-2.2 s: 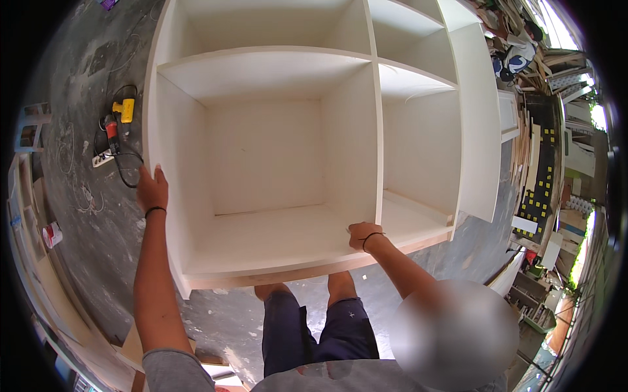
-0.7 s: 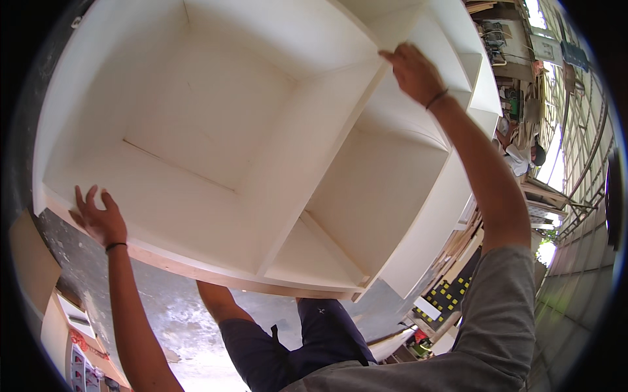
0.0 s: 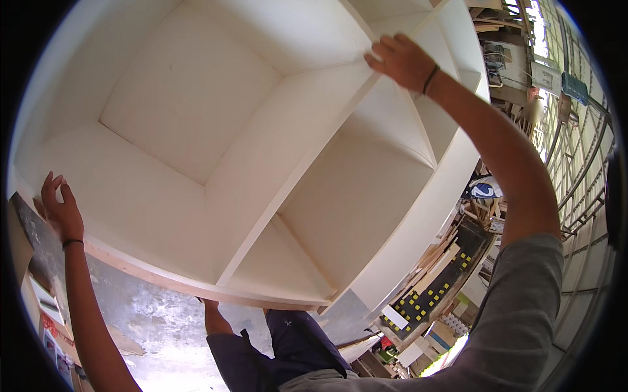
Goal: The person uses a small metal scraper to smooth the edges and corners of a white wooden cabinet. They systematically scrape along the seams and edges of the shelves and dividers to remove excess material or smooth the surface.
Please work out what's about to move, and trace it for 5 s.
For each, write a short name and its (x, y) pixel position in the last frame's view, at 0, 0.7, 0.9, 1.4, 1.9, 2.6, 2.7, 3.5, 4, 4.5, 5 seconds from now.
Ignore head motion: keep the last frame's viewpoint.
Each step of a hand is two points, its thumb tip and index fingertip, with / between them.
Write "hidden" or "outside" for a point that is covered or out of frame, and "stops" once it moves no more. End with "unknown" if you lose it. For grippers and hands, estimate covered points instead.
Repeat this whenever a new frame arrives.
small metal scraper blade: (366, 54) (365, 61) (342, 24) (350, 31) (364, 45) (351, 37) (366, 55) (368, 63) (363, 46) (371, 55) (283, 160)
right hand: (382, 58)/(368, 52) (385, 59)/(369, 54) (374, 28)/(355, 24) (380, 38)/(359, 35) (389, 44)/(367, 41) (383, 42)/(363, 37) (389, 52)/(371, 48) (390, 58)/(376, 58) (392, 48)/(376, 50) (399, 58)/(381, 55) (304, 175)/(290, 163)

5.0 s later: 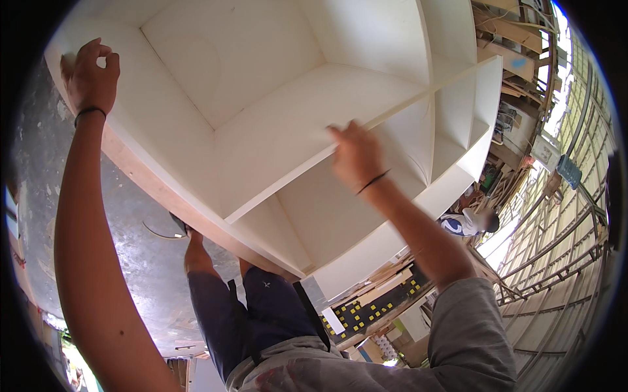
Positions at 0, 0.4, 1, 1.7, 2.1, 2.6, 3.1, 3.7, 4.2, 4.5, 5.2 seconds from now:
small metal scraper blade: (327, 127) (407, 81) (403, 87) (348, 128) (229, 194) (236, 194) (295, 157) (254, 180) (263, 179) (290, 160) (240, 194)
left hand: (106, 51)/(103, 42) (107, 55)/(106, 52) (111, 57)/(110, 56) (118, 54)/(117, 50) (122, 50)/(122, 43) (116, 55)/(116, 45) (120, 50)/(111, 32) (126, 90)/(96, 46) (138, 88)/(108, 42) (139, 88)/(108, 42) unknown
right hand: (340, 146)/(331, 132) (413, 98)/(404, 85) (416, 102)/(407, 91) (346, 152)/(343, 132) (247, 214)/(241, 195) (256, 210)/(248, 191) (299, 181)/(294, 158) (261, 196)/(260, 176) (271, 197)/(267, 178) (284, 183)/(286, 167) (247, 211)/(250, 197)

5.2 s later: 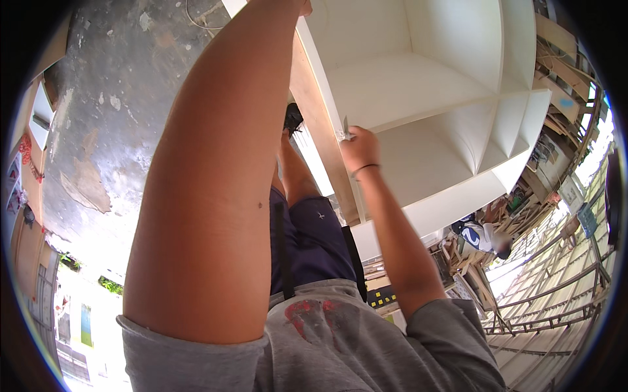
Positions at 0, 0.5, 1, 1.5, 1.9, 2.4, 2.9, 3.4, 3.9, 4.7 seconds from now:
small metal scraper blade: (346, 126) (359, 126) (379, 118) (346, 124) (385, 118) (346, 123) (360, 130) (345, 132) (403, 135) (413, 139)
right hand: (349, 141)/(352, 131) (365, 134)/(367, 128) (372, 132)/(372, 129) (347, 141)/(348, 136) (385, 133)/(383, 119) (352, 145)/(354, 129) (356, 144)/(360, 132) (354, 141)/(356, 130) (396, 142)/(397, 133) (408, 143)/(408, 135)

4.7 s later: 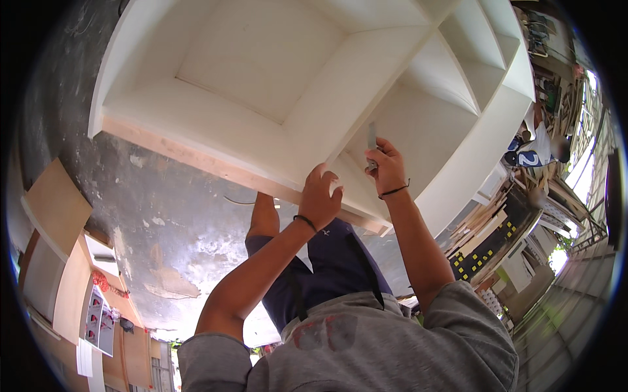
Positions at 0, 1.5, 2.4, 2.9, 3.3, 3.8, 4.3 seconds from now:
small metal scraper blade: (372, 142) (329, 158) (395, 58) (409, 42) (364, 100) (332, 139) (336, 138)
left hand: (336, 188)/(331, 176) (158, 126)/(134, 143) unknown
right hand: (366, 151)/(366, 139) (349, 155)/(339, 148) (405, 68)/(398, 63) (419, 56)/(412, 47) (373, 114)/(370, 107) (350, 140)/(340, 134) (351, 143)/(344, 138)

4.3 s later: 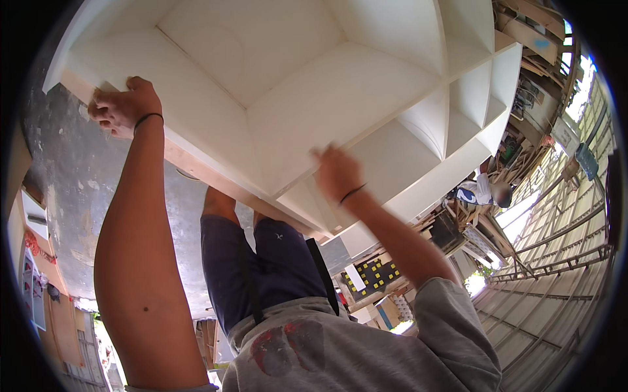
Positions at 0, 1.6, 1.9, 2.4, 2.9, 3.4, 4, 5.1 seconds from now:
small metal scraper blade: (314, 152) (435, 72) (386, 103) (435, 72) (434, 72) (425, 78) (432, 75) (436, 72)
right hand: (328, 161)/(321, 153) (450, 85)/(439, 75) (416, 100)/(404, 91) (448, 83)/(438, 74) (448, 85)/(438, 76) (437, 91)/(427, 83) (438, 91)/(429, 82) (441, 87)/(433, 80)

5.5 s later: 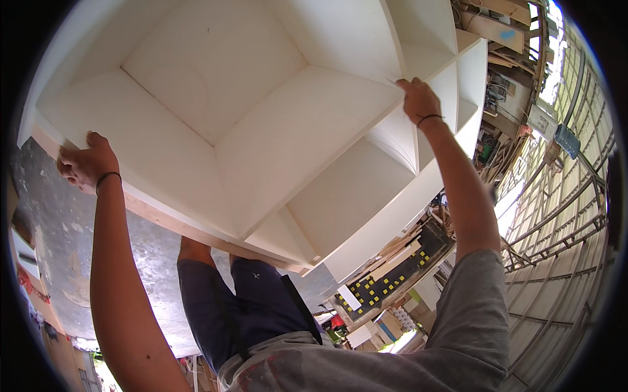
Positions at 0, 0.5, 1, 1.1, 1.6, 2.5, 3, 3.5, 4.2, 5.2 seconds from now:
small metal scraper blade: (394, 81) (388, 88) (381, 89) (402, 86) (384, 96) (396, 83) (399, 87) (351, 117) (352, 115) (243, 217)
right hand: (406, 96)/(394, 86) (400, 102)/(390, 91) (388, 106)/(384, 95) (410, 100)/(403, 89) (393, 111)/(385, 100) (408, 100)/(397, 86) (406, 104)/(395, 91) (377, 122)/(363, 116) (361, 134)/(351, 122) (266, 218)/(256, 207)

